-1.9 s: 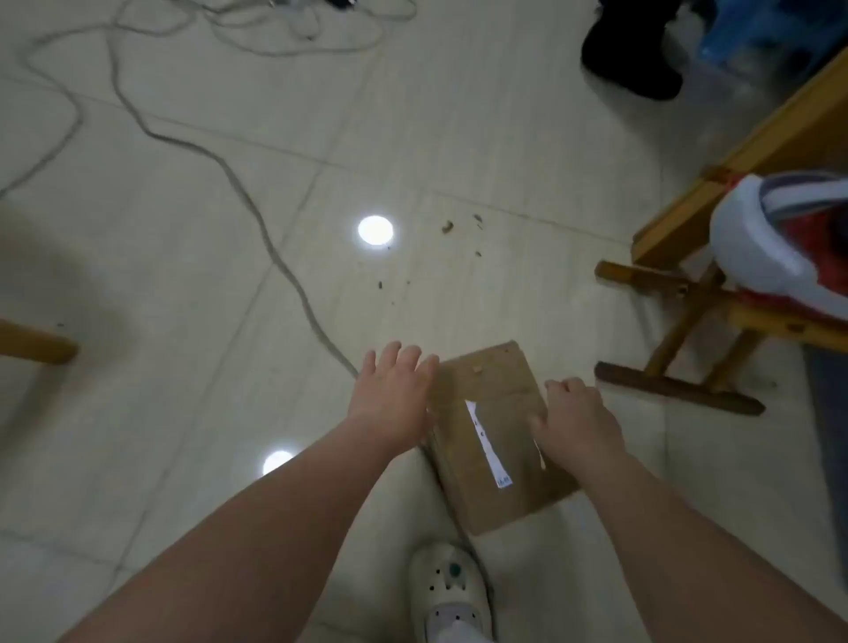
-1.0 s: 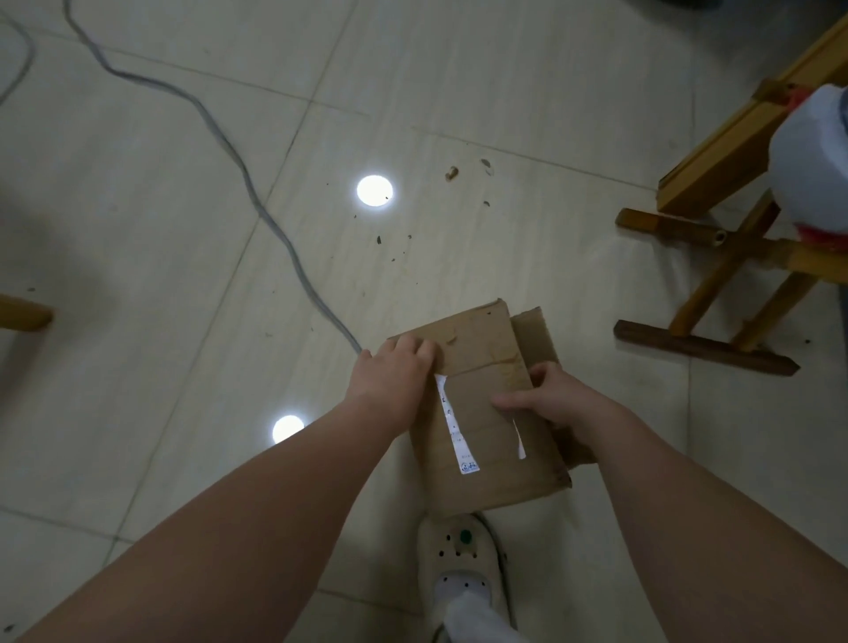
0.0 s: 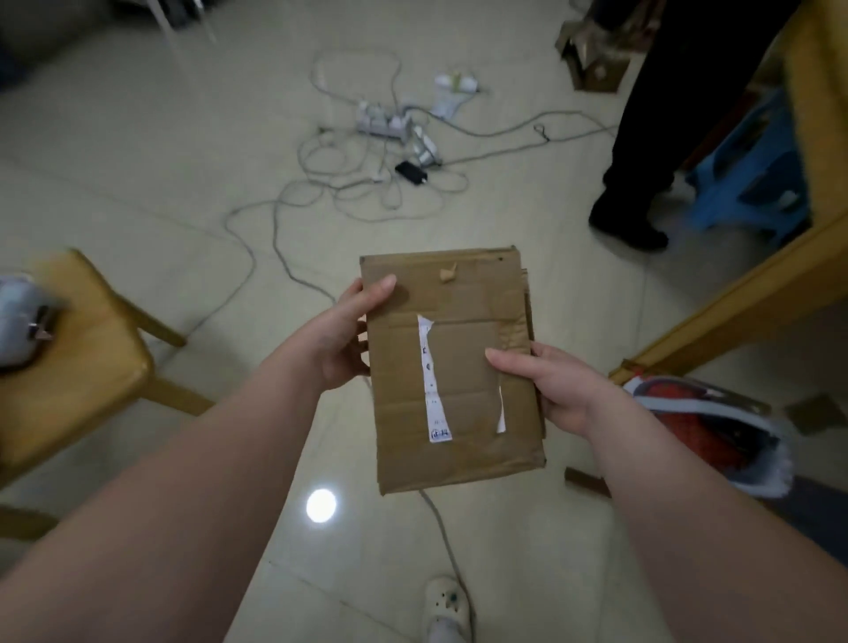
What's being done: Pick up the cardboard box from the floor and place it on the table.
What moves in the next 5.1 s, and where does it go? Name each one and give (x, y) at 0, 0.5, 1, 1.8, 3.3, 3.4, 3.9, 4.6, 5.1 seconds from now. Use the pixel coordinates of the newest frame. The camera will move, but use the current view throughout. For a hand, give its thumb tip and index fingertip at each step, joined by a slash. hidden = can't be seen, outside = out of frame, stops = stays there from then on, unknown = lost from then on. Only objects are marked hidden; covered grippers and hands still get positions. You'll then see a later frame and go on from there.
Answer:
brown cardboard box with torn white label: (450, 369) outside outside outside outside outside outside outside outside
left hand: (404, 279)/(398, 287) outside outside outside outside outside outside outside outside
right hand: (486, 359)/(476, 355) outside/(414, 8) outside outside outside outside outside outside outside

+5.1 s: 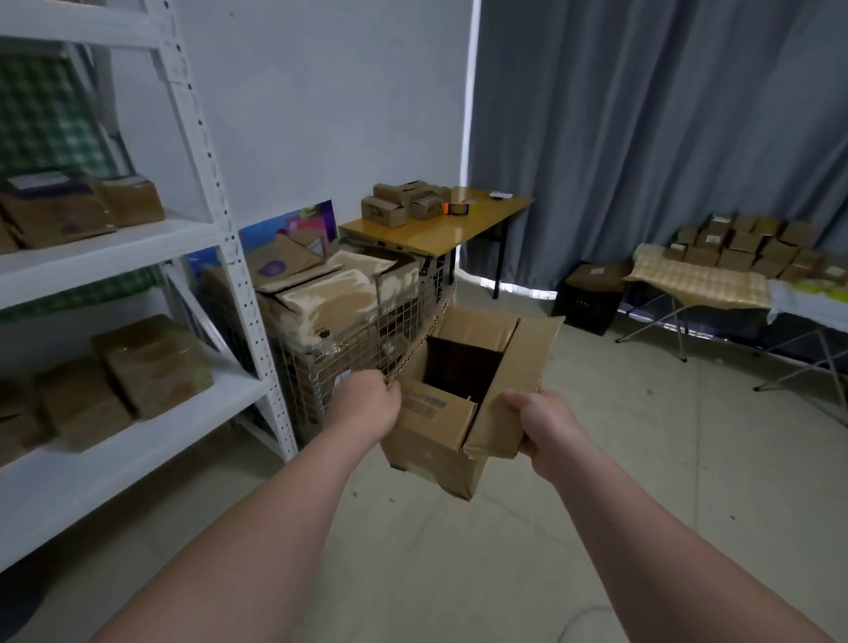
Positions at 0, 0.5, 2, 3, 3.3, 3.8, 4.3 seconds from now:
brown cardboard box with torn white label: (457, 398) (479, 285) (554, 176) (543, 170) (522, 173) (489, 184) (490, 187)
left hand: (392, 375)/(385, 399) (436, 264)/(432, 276) (535, 181)/(534, 182) (524, 164)/(513, 175) (502, 165)/(502, 175) (477, 171)/(471, 178) (487, 180)/(471, 185)
right hand: (503, 389)/(506, 382) (520, 273)/(522, 274) (563, 193)/(571, 158) (560, 167)/(558, 159) (540, 168)/(533, 168) (504, 186)/(496, 186) (500, 181)/(490, 192)

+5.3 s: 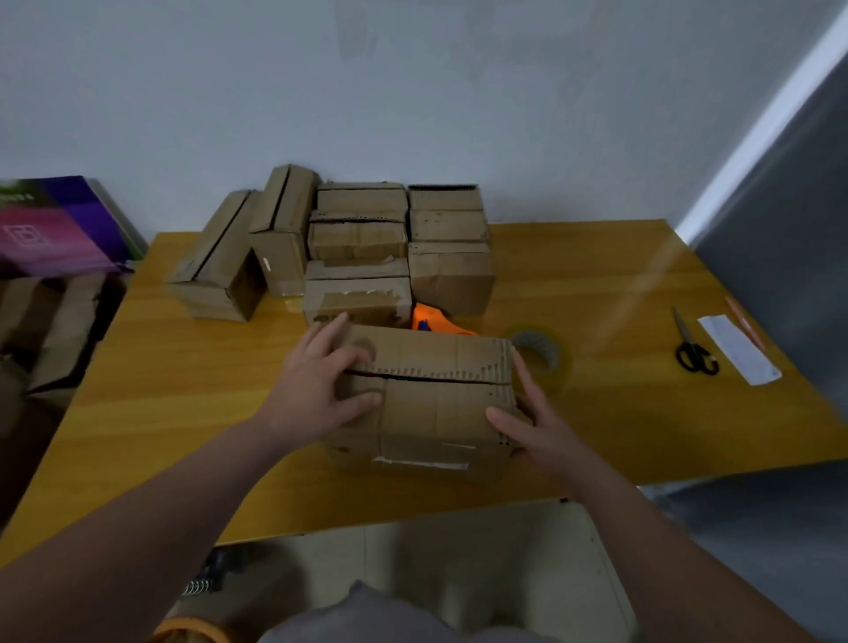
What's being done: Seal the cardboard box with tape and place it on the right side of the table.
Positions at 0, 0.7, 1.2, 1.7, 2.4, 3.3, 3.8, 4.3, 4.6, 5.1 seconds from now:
brown cardboard box with torn white label: (421, 395) (358, 381) (359, 382) (422, 396) (422, 399) (415, 408) (415, 408) (415, 403) stops
orange and blue tape dispenser: (440, 325) (453, 339) (461, 344) (524, 286) (470, 332) (459, 333) (472, 339) (470, 345) stops
left hand: (385, 395)/(374, 360) (356, 424)/(371, 329) (355, 420)/(372, 327) (411, 435)/(444, 340) (384, 440)/(392, 353) (361, 301)/(377, 332) (284, 350)/(283, 353) (319, 367)/(321, 392) (312, 360)/(319, 349) (396, 428)/(407, 319)
right hand: (484, 408)/(514, 348) (456, 372)/(453, 340) (465, 351)/(466, 356) (554, 264)/(544, 276) (486, 340)/(493, 313) (479, 368)/(489, 334) (498, 360)/(487, 322) (495, 356)/(484, 314) (495, 357)/(487, 312) (489, 357)/(481, 301)

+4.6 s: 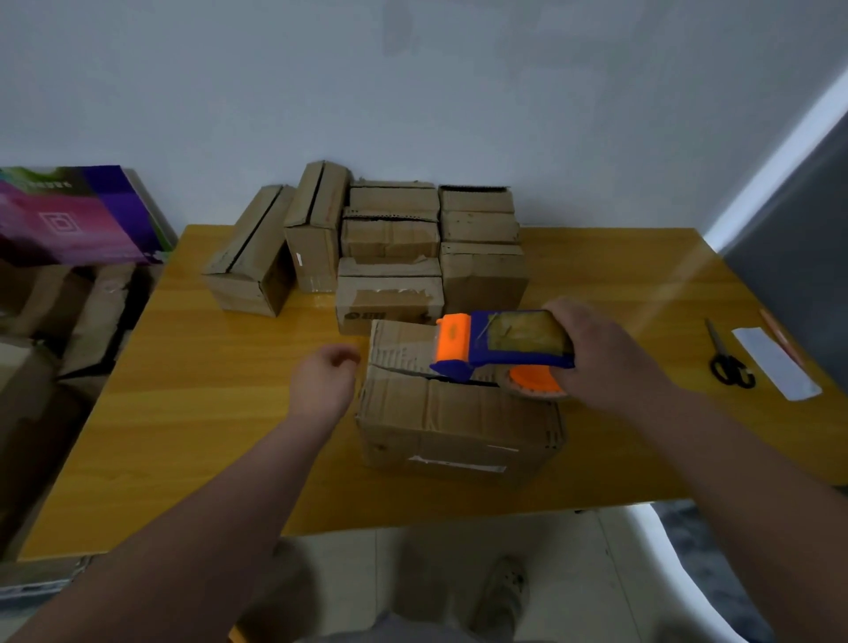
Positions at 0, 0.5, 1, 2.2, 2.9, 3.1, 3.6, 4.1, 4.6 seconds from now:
brown cardboard box with torn white label: (458, 404) (461, 405) (458, 400) (419, 385) (419, 381) (417, 383) (414, 385) (415, 386) (410, 390)
orange and blue tape dispenser: (509, 350) (508, 346) (587, 366) (591, 393) (664, 395) (604, 399) (581, 408) (567, 428) (565, 443)
left hand: (350, 356)/(355, 345) (437, 429)/(447, 318) (437, 425)/(454, 321) (511, 448)/(516, 334) (513, 442)/(514, 334) (510, 443)/(510, 334) (516, 444)/(511, 334) (526, 444)/(509, 334) (426, 321)/(419, 306)
right hand: (540, 360)/(533, 313) (534, 360)/(527, 303) (609, 382)/(577, 318) (574, 414)/(573, 349) (646, 433)/(630, 354) (586, 411)/(559, 358) (561, 405)/(535, 383) (557, 451)/(531, 408) (480, 376)/(511, 348)

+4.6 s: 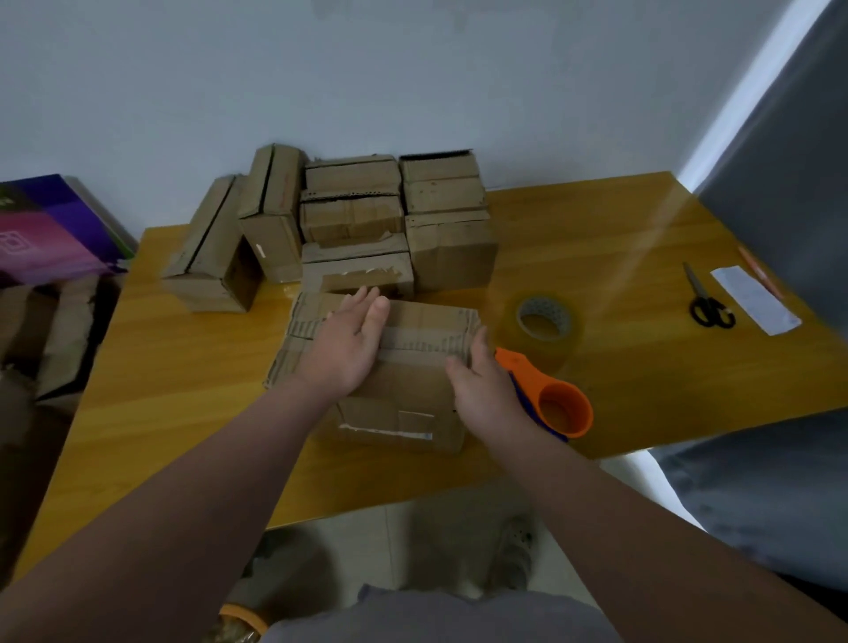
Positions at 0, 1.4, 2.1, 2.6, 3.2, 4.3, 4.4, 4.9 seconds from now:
brown cardboard box with torn white label: (378, 371) (380, 372) (373, 371) (408, 374) (408, 361) (392, 359) stops
orange and blue tape dispenser: (543, 396) (543, 396) (543, 396) (543, 396) (548, 384) (484, 315) (469, 323) (423, 354)
left hand: (384, 299)/(379, 285) (342, 279)/(359, 291) (255, 236)/(303, 275) (411, 299)/(362, 279) (508, 379)/(469, 295) (372, 283)/(405, 321) (373, 273)/(404, 319) (359, 327)/(366, 330)
right hand: (448, 348)/(479, 316) (409, 432)/(428, 338) (308, 439)/(303, 329) (506, 324)/(514, 344) (551, 398)/(548, 385) (512, 331)/(524, 285) (505, 338)/(515, 288) (462, 377)/(455, 298)

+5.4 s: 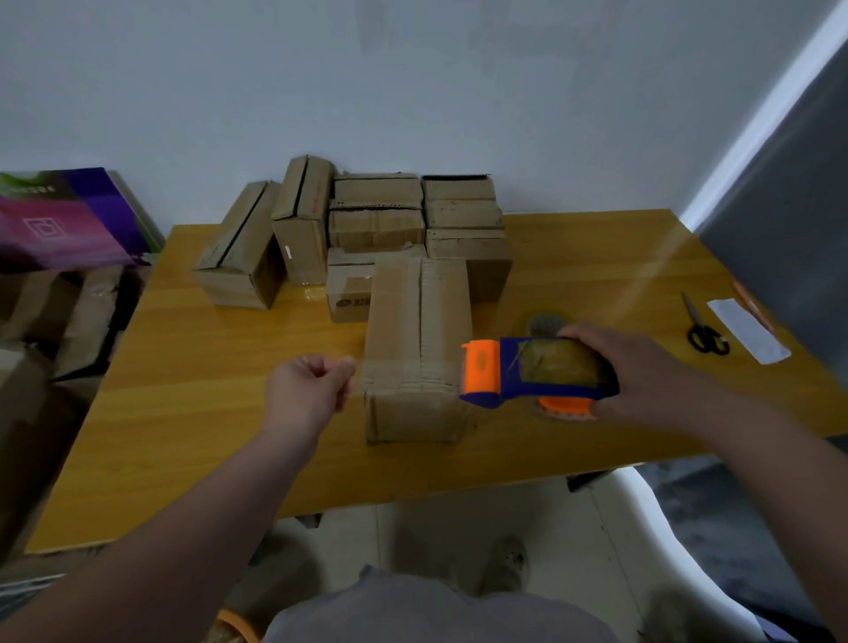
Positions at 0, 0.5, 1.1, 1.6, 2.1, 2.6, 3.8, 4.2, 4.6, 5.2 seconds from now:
brown cardboard box with torn white label: (419, 347) (419, 347) (419, 347) (426, 350) (434, 356) (426, 357) (442, 385) (442, 439) (456, 444) (442, 438)
orange and blue tape dispenser: (541, 373) (526, 382) (526, 386) (537, 391) (586, 395) (555, 399) (616, 453) stops
left hand: (349, 358)/(351, 379) (347, 371)/(351, 396) (343, 376)/(354, 378) (445, 439)/(432, 351) (447, 452)/(448, 356) (444, 451)/(455, 361) (431, 277)/(433, 283) (446, 307)/(451, 311) (515, 367)/(487, 347) (527, 437)/(490, 337)
right hand: (565, 413)/(545, 342) (548, 418)/(534, 359) (529, 426)/(537, 367) (522, 425)/(533, 366) (591, 399)/(550, 350) (572, 383)/(515, 353) (528, 339)/(517, 307) (507, 346)/(499, 322) (510, 343)/(509, 333) (491, 335)/(513, 340)

